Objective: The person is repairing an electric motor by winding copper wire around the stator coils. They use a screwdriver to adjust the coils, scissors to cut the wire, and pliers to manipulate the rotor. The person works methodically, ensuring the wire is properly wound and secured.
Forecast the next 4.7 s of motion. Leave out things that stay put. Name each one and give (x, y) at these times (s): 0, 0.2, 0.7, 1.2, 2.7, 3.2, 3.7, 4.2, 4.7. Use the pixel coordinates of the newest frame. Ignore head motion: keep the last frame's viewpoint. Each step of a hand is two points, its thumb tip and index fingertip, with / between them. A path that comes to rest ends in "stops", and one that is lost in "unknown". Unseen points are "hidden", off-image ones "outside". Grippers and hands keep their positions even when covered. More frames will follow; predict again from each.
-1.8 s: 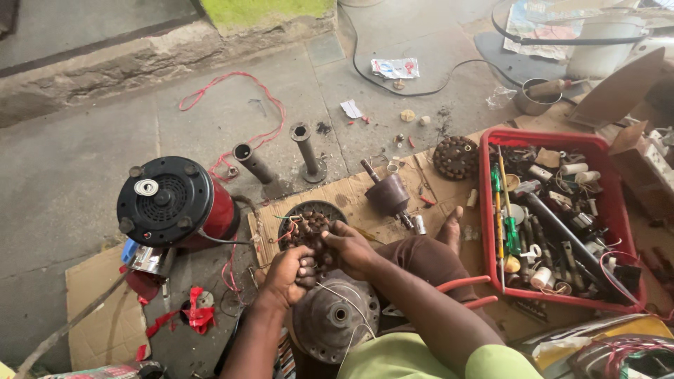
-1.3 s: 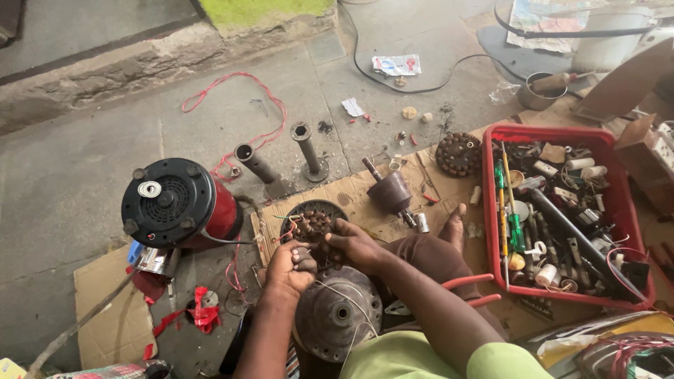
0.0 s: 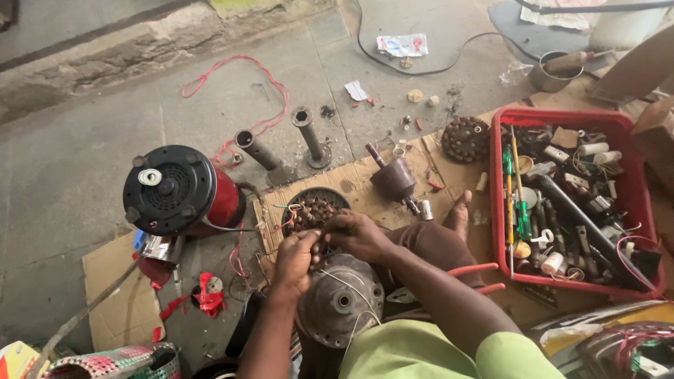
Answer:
left hand: (319, 227)/(324, 230) (321, 237)/(325, 234) (328, 236)/(329, 232) (338, 222)/(336, 224) (332, 233)/(330, 238) (332, 238)/(334, 236) (324, 239)/(325, 239) (324, 236)/(322, 237) (342, 255)/(339, 256)
right hand: (325, 238)/(322, 233) (328, 239)/(323, 229) (342, 236)/(333, 227) (351, 215)/(349, 211) (350, 198)/(336, 199) (345, 234)/(339, 226) (350, 225)/(354, 222) (336, 224)/(336, 223) (350, 218)/(347, 215)

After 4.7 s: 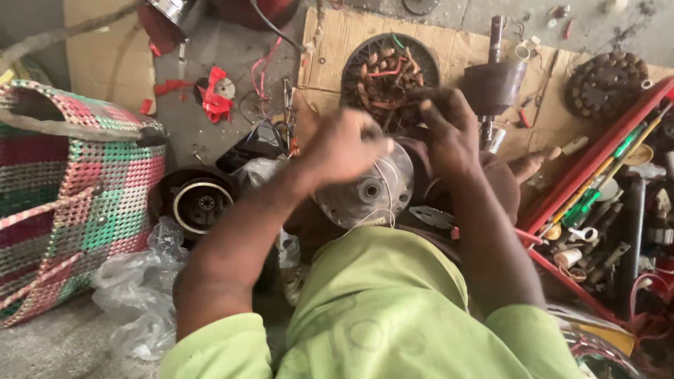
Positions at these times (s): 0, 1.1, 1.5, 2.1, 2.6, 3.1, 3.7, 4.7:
black-handled scissors: hidden (284, 132) (271, 127) (224, 137) (369, 188) (361, 199) (474, 188) (448, 187)
white thread: (388, 187) (400, 191) (400, 191) (400, 191) (400, 191) (400, 191) (411, 179) (410, 169)
left hand: (390, 141)/(383, 139) (306, 143)/(295, 149) (289, 139)/(280, 140) (188, 119)/(187, 107) (325, 192)/(312, 150) (369, 188)/(363, 166) (391, 133)/(391, 127) (375, 95)/(366, 103)
right hand: (422, 104)/(420, 99) (433, 120)/(435, 121) (444, 127)/(437, 118) (496, 140)/(506, 115) (395, 229)/(384, 195) (403, 208)/(384, 183) (437, 238)/(429, 212) (455, 213)/(423, 206)

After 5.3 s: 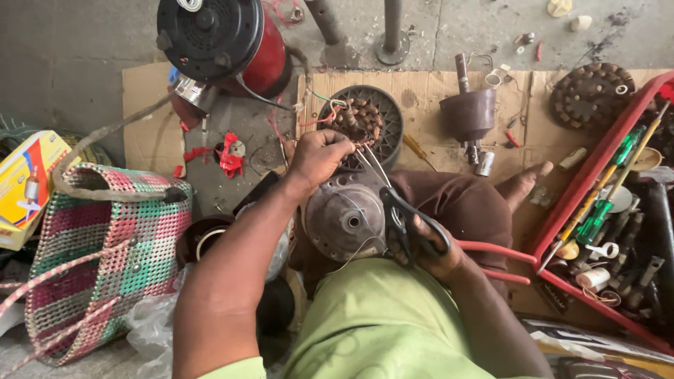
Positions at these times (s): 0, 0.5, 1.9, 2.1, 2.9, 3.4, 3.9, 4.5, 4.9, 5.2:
black-handled scissors: (396, 205) (388, 189) (379, 182) (380, 182) (364, 255) (289, 221) (97, 161) (240, 198) stops
white thread: (360, 211) (359, 216) (353, 215) (353, 214) (390, 236) stops
left hand: (353, 143)/(354, 147) (356, 154)/(356, 156) (354, 155)/(355, 159) (356, 154)/(357, 156) (365, 176)/(366, 148) (293, 217)/(296, 199) (114, 142)/(107, 147) (236, 175)/(225, 189) (271, 175)/(267, 168) (292, 173)/(292, 145)
right hand: (421, 219)/(395, 228) (418, 198)/(387, 210) (410, 186)/(378, 200) (409, 186)/(380, 197) (403, 304)/(366, 279) (317, 256)/(312, 228) (447, 184)/(450, 176) (453, 199)/(456, 195) (365, 138)/(374, 108) (400, 83)/(398, 76)

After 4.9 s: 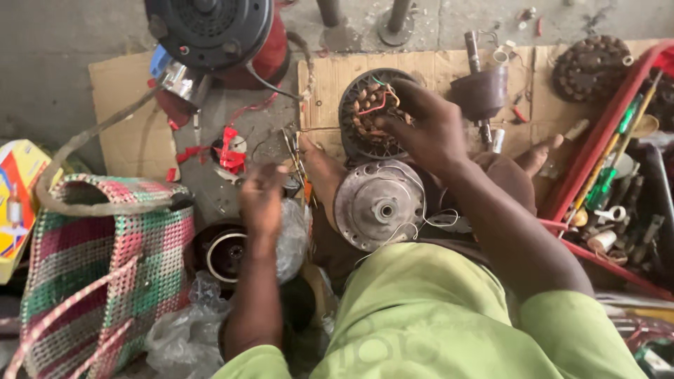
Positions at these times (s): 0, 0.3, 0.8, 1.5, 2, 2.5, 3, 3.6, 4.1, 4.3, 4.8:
copper-wound stator with shaft: (377, 114) (399, 99) (396, 162) (373, 176) (366, 175) (336, 175) (342, 171) (380, 166) (403, 151) (405, 146) (420, 151)
red-handled pliers: (469, 226) (469, 226) (469, 226) (469, 226) (469, 226) (469, 226) (485, 229) (551, 250) stops
left hand: (286, 168)/(279, 161) (325, 164)/(313, 135) (380, 165)/(386, 133) (378, 173)/(359, 146) (379, 180)/(349, 141) (310, 167)/(314, 144) (311, 157)/(322, 147) (356, 148)/(320, 129) (383, 128)/(389, 122) (386, 128)/(390, 124) (399, 132)/(407, 131)
right hand: (392, 122)/(399, 91) (439, 61)/(435, 54) (468, 106)/(448, 101) (427, 156)/(421, 122) (416, 165)/(409, 133) (511, 211)/(513, 196) (502, 258)/(501, 210) (373, 192)/(395, 151) (398, 175)/(419, 139) (401, 171)/(422, 136) (460, 106)/(436, 103)

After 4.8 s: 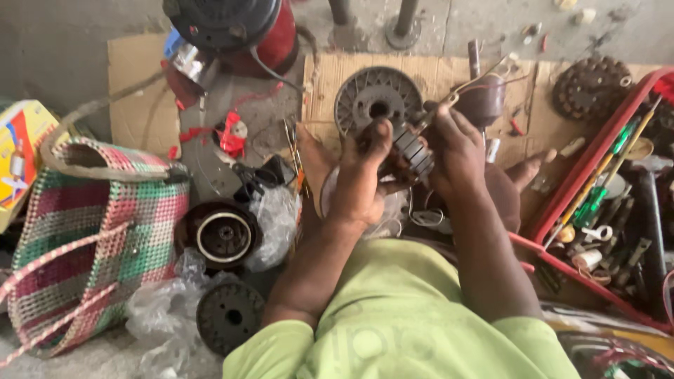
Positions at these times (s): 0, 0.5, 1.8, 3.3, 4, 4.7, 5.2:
copper-wound stator with shaft: (406, 148) (410, 154) outside outside outside stops
red-handled pliers: (523, 244) (523, 244) (542, 186) (612, 36) outside outside outside
left hand: (385, 126)/(395, 127) (383, 139)/(391, 130) outside outside outside outside outside
right hand: (450, 109)/(428, 105) (447, 107)/(437, 111) (532, 228)/(536, 202) (581, 161)/(612, 110) (443, 77)/(476, 11) (455, 67)/(491, 2) (455, 66)/outside

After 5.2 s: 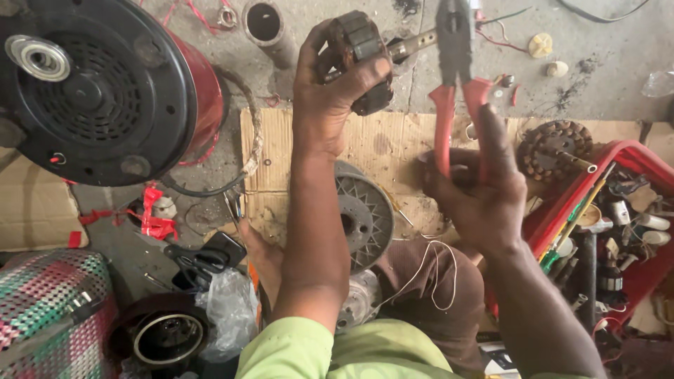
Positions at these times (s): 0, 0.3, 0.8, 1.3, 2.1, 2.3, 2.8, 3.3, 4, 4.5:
copper-wound stator with shaft: (361, 63) (362, 62) (314, 66) (354, 234) (329, 78) (314, 53) (303, 53) (300, 54) (307, 56) (349, 79)
red-handled pliers: (459, 93) (449, 96) (550, 136) (477, 263) (447, 314) (446, 307) stops
metal pipe with flanged base: (386, 65) (386, 65) (386, 65) (386, 65) (386, 65) (386, 65) (443, 69) (548, 48) (401, 69) (392, 84)
left hand: (378, 69)/(342, 20) (382, 71)/(338, 19) (303, 66)/(278, 16) (389, 271)/(340, 145) (253, 69)/(321, 30) (243, 53)/(302, 15) (240, 53)/(298, 13) (232, 55)/(291, 33) (262, 48)/(286, 17) (349, 68)/(335, 36)
right hand: (431, 179)/(486, 110) (430, 177)/(480, 106) (483, 216)/(570, 157) (458, 313)/(482, 256) (453, 341)/(452, 291) (495, 206)/(506, 169) (538, 37)/(498, 47) (654, 63)/(616, 52) (368, 82)/(384, 60) (464, 326)/(470, 295)

